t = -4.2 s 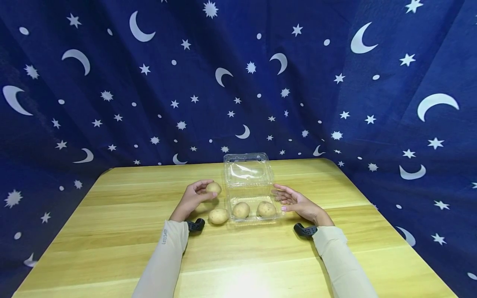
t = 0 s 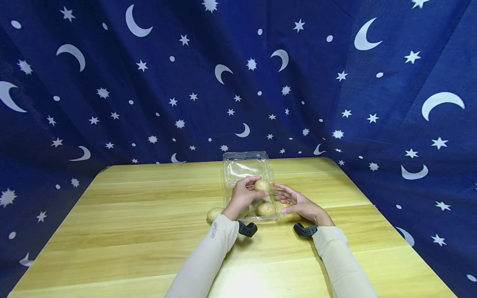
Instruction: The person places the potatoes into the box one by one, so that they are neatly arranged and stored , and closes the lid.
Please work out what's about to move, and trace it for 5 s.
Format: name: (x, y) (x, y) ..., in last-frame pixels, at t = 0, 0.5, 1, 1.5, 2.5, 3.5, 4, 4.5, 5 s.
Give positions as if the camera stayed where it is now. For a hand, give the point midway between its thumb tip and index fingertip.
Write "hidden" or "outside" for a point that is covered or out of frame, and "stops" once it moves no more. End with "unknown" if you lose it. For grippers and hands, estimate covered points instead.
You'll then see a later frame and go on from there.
small round potato: (262, 186) (265, 189) (266, 192) stops
left hand: (270, 188) (273, 190) (274, 194) (273, 196) (273, 194) (265, 193) (255, 194) (244, 196) (238, 197)

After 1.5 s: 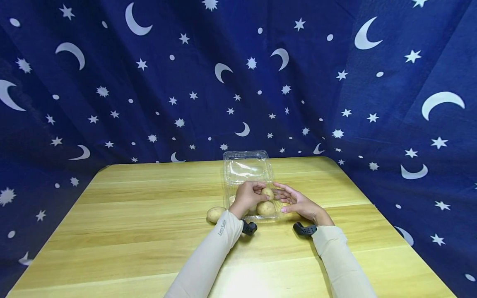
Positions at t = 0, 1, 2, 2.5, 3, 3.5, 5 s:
left hand: (273, 195) (273, 193) (265, 192) (254, 193) (244, 196) (238, 197) (224, 210)

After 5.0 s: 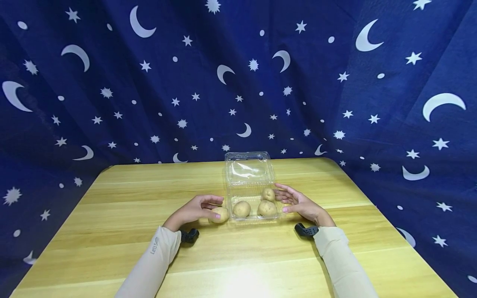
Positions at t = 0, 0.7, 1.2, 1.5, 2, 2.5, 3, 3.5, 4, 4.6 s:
oval potato: (219, 215) (219, 215) (218, 214) (216, 213) (215, 208) (213, 202) (217, 196) (224, 192) (232, 190) (240, 190)
left hand: (226, 210) (225, 218) (224, 217) (223, 216) (220, 211) (219, 203) (223, 198) (230, 194) (239, 192) (248, 192)

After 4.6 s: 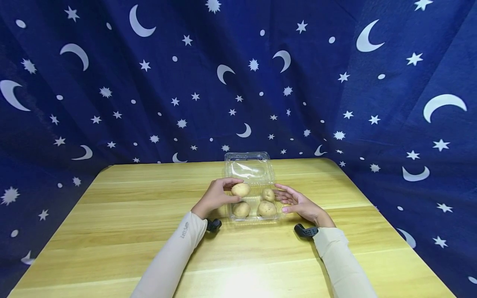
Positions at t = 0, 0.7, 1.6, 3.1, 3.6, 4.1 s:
left hand: (248, 193) (251, 194) (251, 195) (239, 182) (228, 182) (229, 185)

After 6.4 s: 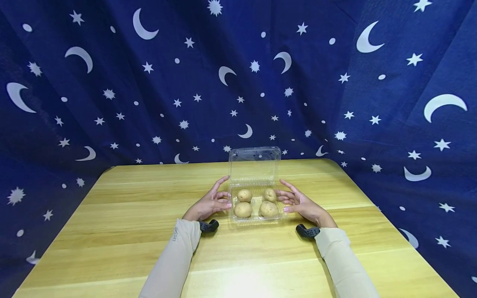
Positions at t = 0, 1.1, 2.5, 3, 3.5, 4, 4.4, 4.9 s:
clear plastic box's hinged lid: (254, 165) (258, 174) (260, 184) (260, 188) (260, 191) (259, 193) (258, 197) (257, 200)
right hand: (287, 196) (289, 194) (289, 191) (290, 188) (291, 183) (287, 187) (287, 193) (285, 198)

